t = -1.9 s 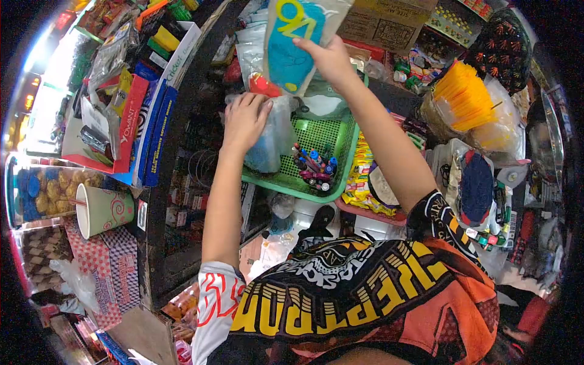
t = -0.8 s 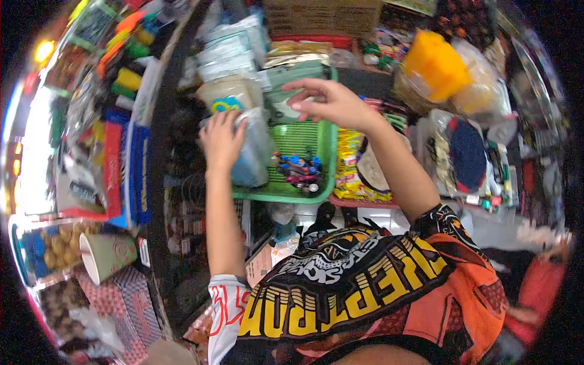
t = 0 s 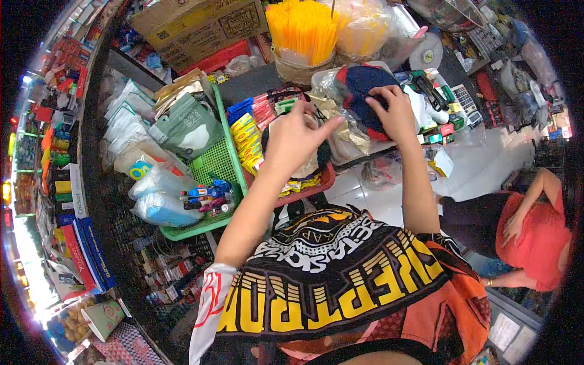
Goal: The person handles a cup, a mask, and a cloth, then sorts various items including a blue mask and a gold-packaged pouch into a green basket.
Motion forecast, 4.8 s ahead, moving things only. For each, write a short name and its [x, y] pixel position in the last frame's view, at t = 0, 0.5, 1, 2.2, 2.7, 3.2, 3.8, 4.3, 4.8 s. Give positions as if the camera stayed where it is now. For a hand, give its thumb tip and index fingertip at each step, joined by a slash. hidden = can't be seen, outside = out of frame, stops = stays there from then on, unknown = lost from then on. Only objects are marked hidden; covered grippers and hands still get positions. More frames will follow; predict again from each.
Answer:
round navy cloth pad with red trim: [370, 96] [393, 78] [369, 94] stops
clear and gold pouch with dark mask: [339, 114] [309, 107] [302, 122] [286, 138] [286, 135] [283, 134] [295, 129] [295, 127] [285, 125]
left hand: [333, 124]/[311, 112] [296, 93]/[289, 83] [260, 121]/[234, 103] [294, 138]/[279, 142] [292, 133]/[276, 139] [284, 131]/[269, 134] [306, 137]/[289, 136] [302, 133]/[287, 136] [287, 126]/[274, 127]
right hand: [373, 100]/[376, 90] [399, 85]/[406, 69] [329, 115]/[317, 87] [287, 130]/[290, 101] [294, 134]/[297, 99] [302, 142]/[297, 115] [306, 134]/[308, 102] [305, 125]/[302, 111] [308, 133]/[303, 106]

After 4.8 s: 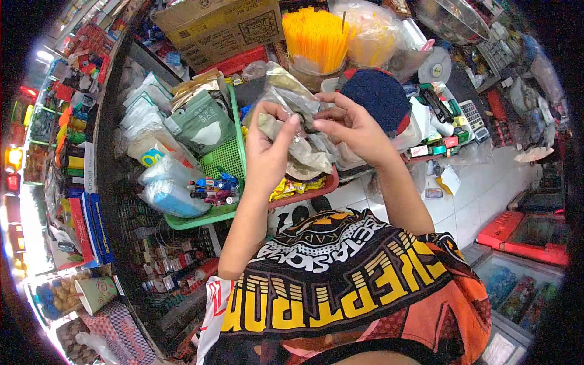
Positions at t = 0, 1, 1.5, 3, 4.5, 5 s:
clear and gold pouch with dark mask: [297, 120] [330, 125] [332, 115] [297, 124] [307, 124] [294, 149]
left hand: [298, 119]/[287, 119] [343, 143]/[330, 138] [298, 139]/[265, 83] [274, 139]/[258, 110] [272, 120]/[257, 91] [280, 129]/[275, 116]
right hand: [317, 128]/[314, 105] [328, 135]/[350, 107] [341, 131]/[346, 100] [368, 147]/[369, 133] [377, 94]/[359, 71] [326, 133]/[324, 85]

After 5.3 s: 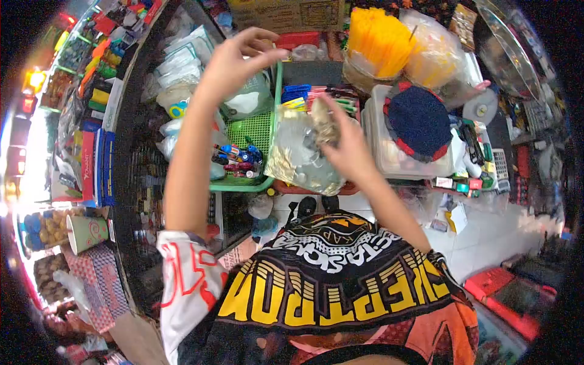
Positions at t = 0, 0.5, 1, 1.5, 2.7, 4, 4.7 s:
green KN95 mask packets: [250, 97] [250, 97] [250, 97] [244, 93] [316, 6] [235, 60] [246, 48]
stack of gold packets with pink mask: [248, 54] [248, 54] [248, 54] [248, 54] [255, 77] [247, 83] [247, 86]
left hand: [277, 60]/[271, 43] [229, 84]/[230, 54] [222, 83]/[225, 69] [223, 86]/[227, 80] [241, 77]/[256, 30] [238, 80]/[254, 60] [238, 85]/[258, 62]
right hand: [324, 143]/[327, 97] [311, 102]/[318, 81] [278, 31]/[252, 32] [247, 97]/[236, 61] [311, 18]/[336, 14] [258, 66]/[253, 55] [250, 48]/[247, 28]

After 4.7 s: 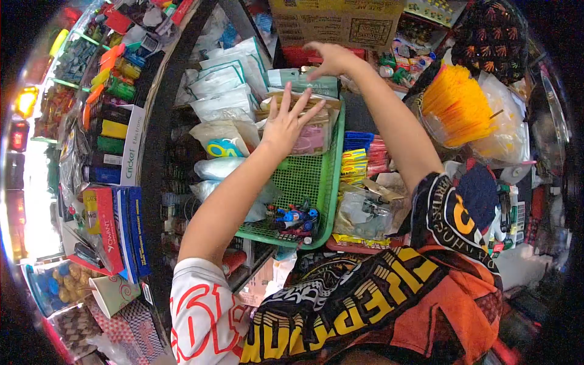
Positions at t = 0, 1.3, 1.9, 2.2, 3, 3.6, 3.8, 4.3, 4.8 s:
clear and gold pouch with dark mask: [365, 213] [365, 213] [365, 213] [365, 213] [370, 212] [395, 218] [409, 228] [448, 203] [467, 247]
left hand: [295, 122]/[324, 100] [298, 170]/[297, 150] [340, 192]/[340, 144] [407, 232]/[424, 195] [367, 204]/[383, 190] [394, 228]/[387, 209] [422, 250]/[423, 223] [442, 212]/[430, 171] [470, 240]/[485, 203]
right hand: [311, 74]/[308, 46] [325, 123]/[341, 94] [319, 155]/[310, 145] [471, 191]/[422, 177] [464, 217]/[478, 197] [453, 255]/[482, 206] [446, 253]/[450, 217] [475, 248]/[482, 227] [496, 277]/[507, 260]

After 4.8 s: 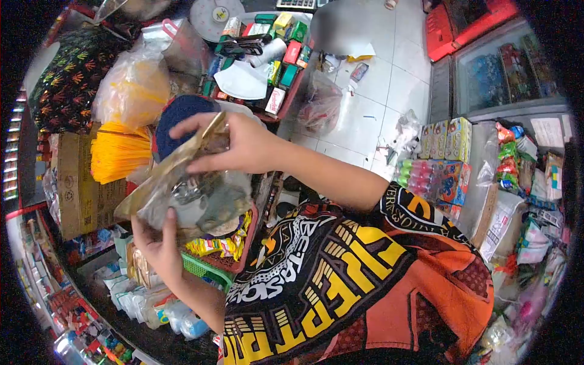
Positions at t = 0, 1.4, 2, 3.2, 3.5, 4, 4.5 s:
clear and gold pouch with dark mask: [193, 187] [183, 151] [204, 170] [221, 174] [214, 169] [167, 163] [190, 144]
left hand: [163, 211]/[133, 200] [143, 209]/[119, 201] [153, 222]/[125, 211] [146, 190]/[148, 186] [174, 208]/[164, 194] [140, 193]/[131, 197] [302, 241]/[297, 238]
right hand: [192, 167]/[181, 141] [189, 153]/[176, 112] [170, 155]/[162, 133] [195, 130]/[193, 124] [193, 112]/[190, 104] [198, 68]/[192, 67] [356, 66]/[352, 71]

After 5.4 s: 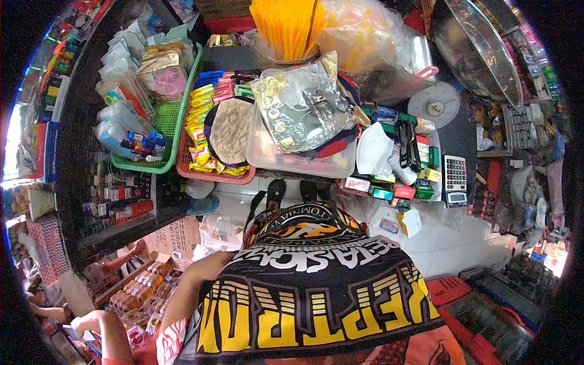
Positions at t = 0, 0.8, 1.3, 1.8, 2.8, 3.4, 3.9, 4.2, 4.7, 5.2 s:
clear and gold pouch with dark mask: [303, 107] [303, 107] [304, 108] [309, 108] [377, 98] [293, 120] stops
left hand: [244, 262]/[248, 251] [225, 172]/[222, 154] [272, 114]/[251, 90] [279, 104]/[275, 85] [351, 94]/[357, 88] [235, 186]/[235, 176] [245, 249]/[249, 242] [252, 245]/[251, 236] [297, 227]/[300, 221] [254, 167]/[252, 159]
right hand: [368, 249]/[366, 241] [336, 232]/[331, 225] [401, 208]/[399, 202] [407, 95]/[405, 89] [391, 125]/[397, 119] [387, 198]/[384, 195] unknown

